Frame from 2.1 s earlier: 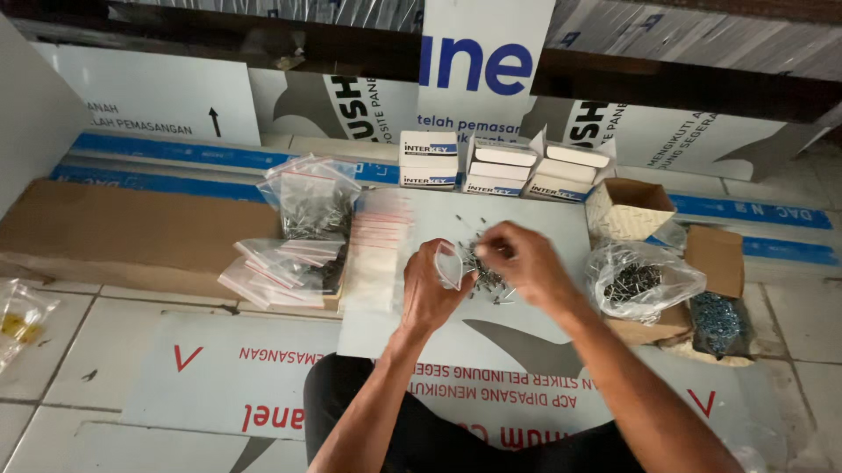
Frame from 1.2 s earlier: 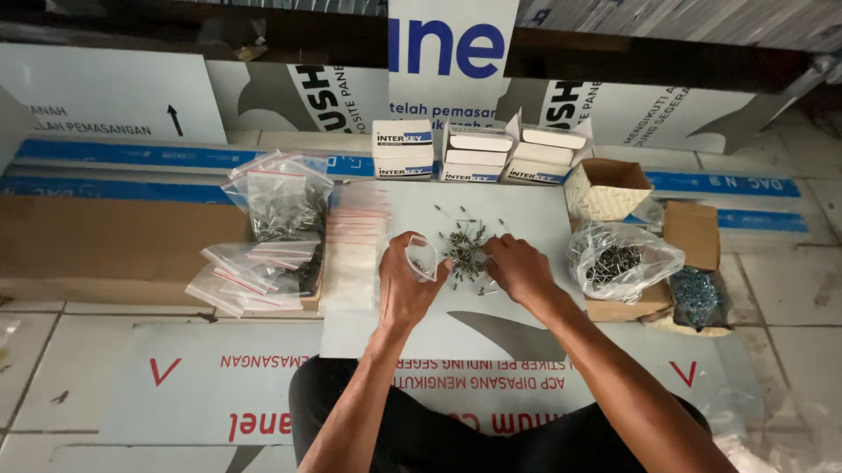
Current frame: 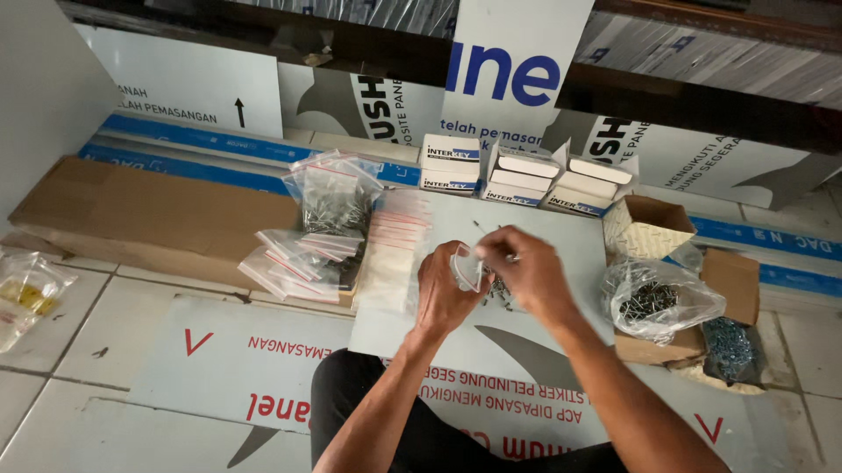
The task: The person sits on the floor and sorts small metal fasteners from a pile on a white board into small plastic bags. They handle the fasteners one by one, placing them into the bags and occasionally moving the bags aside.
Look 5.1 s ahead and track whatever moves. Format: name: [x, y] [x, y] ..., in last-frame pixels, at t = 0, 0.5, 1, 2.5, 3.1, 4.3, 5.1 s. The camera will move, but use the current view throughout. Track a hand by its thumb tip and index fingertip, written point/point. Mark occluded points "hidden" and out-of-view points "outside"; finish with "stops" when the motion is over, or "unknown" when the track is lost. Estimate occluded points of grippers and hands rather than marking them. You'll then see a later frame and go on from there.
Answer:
left hand: [488, 283]/[464, 250] [488, 281]/[464, 252] [491, 283]/[466, 247] [488, 289]/[464, 244] [489, 300]/[469, 253] [489, 292]/[465, 252] [490, 293]/[468, 253]
right hand: [477, 251]/[477, 243] [518, 235]/[517, 229] [545, 250]/[550, 256] [523, 253]/[519, 256] [547, 304]/[546, 298] [542, 284]/[536, 266] [532, 272]/[530, 272]

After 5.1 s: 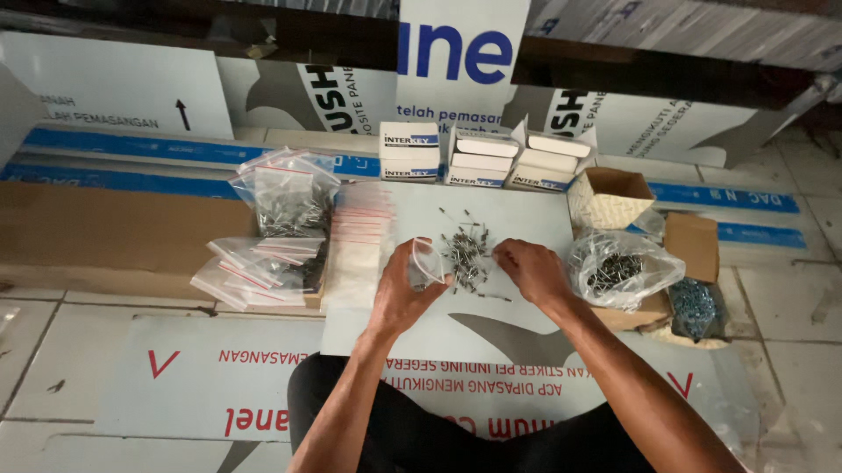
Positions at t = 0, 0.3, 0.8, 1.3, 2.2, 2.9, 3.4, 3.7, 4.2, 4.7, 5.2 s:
small clear zip bag: [425, 264] [426, 264] [423, 261] [404, 259] [414, 259] [421, 264] [434, 255] [471, 234] [485, 229] [464, 232] [462, 244]
left hand: [455, 282]/[429, 243] [453, 283]/[427, 242] [446, 280]/[425, 236] [391, 241]/[413, 227] [442, 280]/[428, 235] [444, 286]/[428, 235] [433, 272]/[423, 226] [468, 204]/[457, 231] [477, 193]/[484, 205] [462, 188]/[468, 205] [464, 209]/[466, 218]
right hand: [497, 256]/[496, 255] [481, 245]/[481, 241] [432, 262]/[434, 263] [495, 273]/[495, 257] [508, 271]/[512, 276] [423, 254]/[433, 258] [458, 243]/[448, 236] [504, 210]/[487, 156] [511, 193]/[507, 197] [481, 201]/[479, 198] [476, 217]/[472, 217]

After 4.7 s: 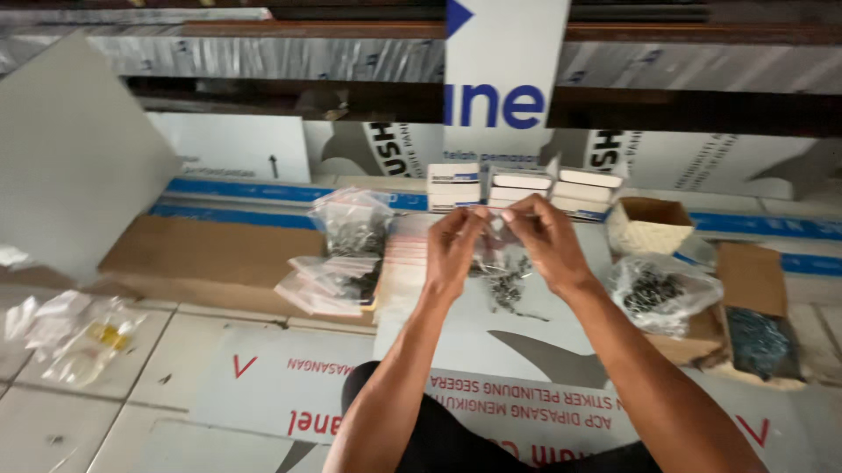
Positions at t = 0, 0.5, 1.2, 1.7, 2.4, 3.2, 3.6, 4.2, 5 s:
small clear zip bag: [491, 243] [491, 255] [356, 217] [349, 222] stops
small clear zip bag: hidden hidden hidden hidden hidden hidden [411, 285] [454, 282] [519, 315]
empty zip bags with red strips: [401, 286] [401, 286] [401, 286] [401, 286] [401, 286] [401, 286] [401, 286] [438, 312] [418, 295]
left hand: [487, 205]/[493, 219] [490, 223]/[493, 232] [333, 180]/[334, 185] [320, 188]/[297, 168] [396, 333]/[405, 328] [421, 334]/[420, 306] [413, 316]/[414, 313] [414, 263]/[416, 261] [448, 335]/[443, 303]
right hand: [504, 215]/[503, 214] [503, 231]/[499, 232] [572, 332]/[557, 315] [560, 317]/[553, 304] [482, 290]/[478, 255] [502, 296]/[497, 259] [559, 310]/[545, 281] [541, 295]/[537, 275] [555, 305]/[531, 304]

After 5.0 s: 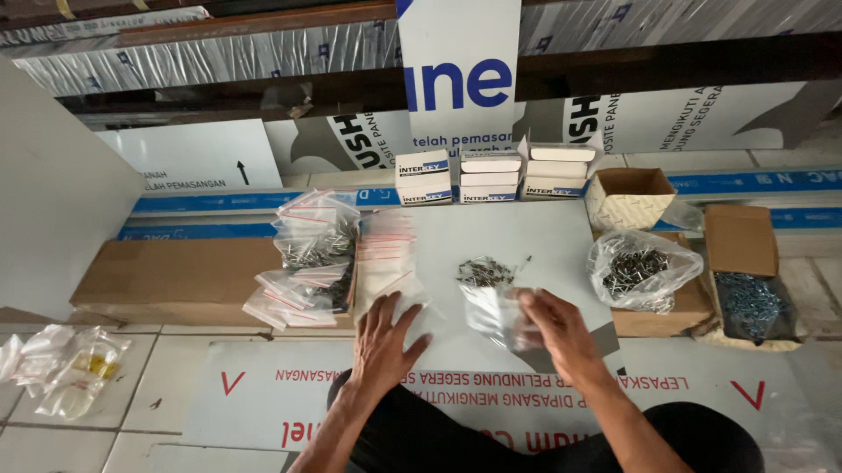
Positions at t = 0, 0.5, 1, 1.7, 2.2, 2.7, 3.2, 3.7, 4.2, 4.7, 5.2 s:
small clear zip bag: [495, 313] [515, 336] [483, 334] [478, 325] [471, 367] [470, 368] [470, 371] [471, 355] [462, 367] [438, 340] [434, 333]
left hand: [428, 337]/[418, 305] [368, 302]/[371, 297] [485, 333]/[478, 300] [463, 309]/[456, 303] [496, 395]/[474, 315] [473, 385]/[472, 342] [485, 392]/[473, 345] [482, 380]/[473, 334] [486, 391]/[467, 354] [465, 345]/[451, 313] [458, 341]/[445, 305]
right hand: [528, 301]/[507, 299] [526, 329]/[509, 309] [498, 329]/[500, 337] [489, 320]/[497, 326] [480, 344]/[466, 339] [491, 381]/[474, 357] [470, 376]/[480, 385] [469, 364]/[476, 362] [471, 372]/[456, 358] [521, 279]/[504, 263] [522, 277]/[528, 280]

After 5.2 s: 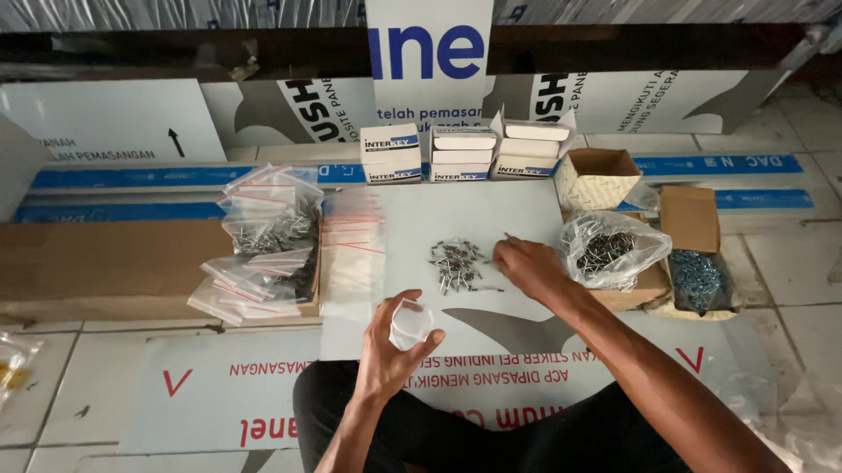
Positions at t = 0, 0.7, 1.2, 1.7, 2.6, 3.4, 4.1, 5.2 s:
small clear zip bag: [410, 325] [443, 303] [439, 300] [422, 296] [423, 300] [415, 298] stops
left hand: [439, 333]/[421, 293] [475, 313]/[444, 280] [465, 307]/[438, 276] [453, 302]/[420, 273] [452, 305]/[421, 273] [447, 300]/[414, 274] stops
right hand: [495, 259]/[500, 262] [475, 250]/[475, 255] [446, 294]/[440, 276] [518, 235]/[521, 227] [495, 261]/[496, 262] [506, 245]/[497, 238] [506, 260]/[500, 248] [500, 297]/[501, 291]

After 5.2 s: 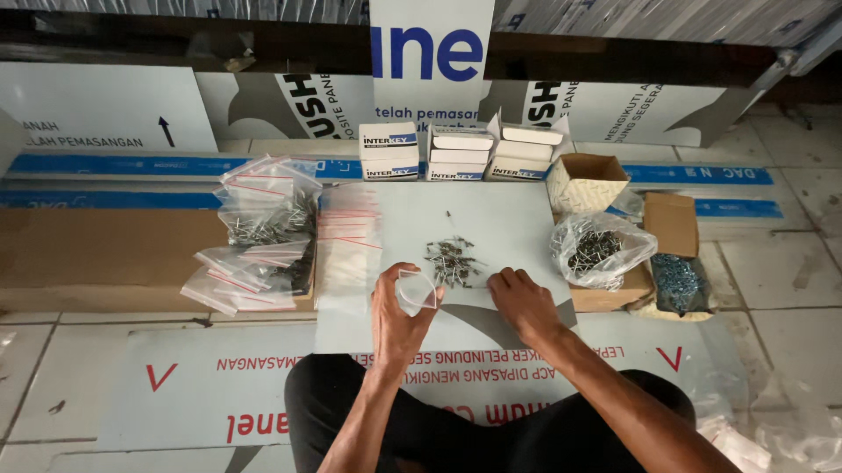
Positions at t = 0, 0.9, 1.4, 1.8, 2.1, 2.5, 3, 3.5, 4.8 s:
small clear zip bag: [414, 292] [429, 287] [422, 283] [416, 284] [420, 281] [427, 280] [418, 282] [414, 281] [421, 280]
right hand: [496, 293]/[497, 288] [465, 272]/[470, 268] [486, 249]/[487, 246] [481, 272]/[481, 267] [486, 262]/[487, 261] [444, 263]/[443, 252] [501, 238]/[493, 232] [481, 241]/[482, 243] [487, 243]/[498, 245]

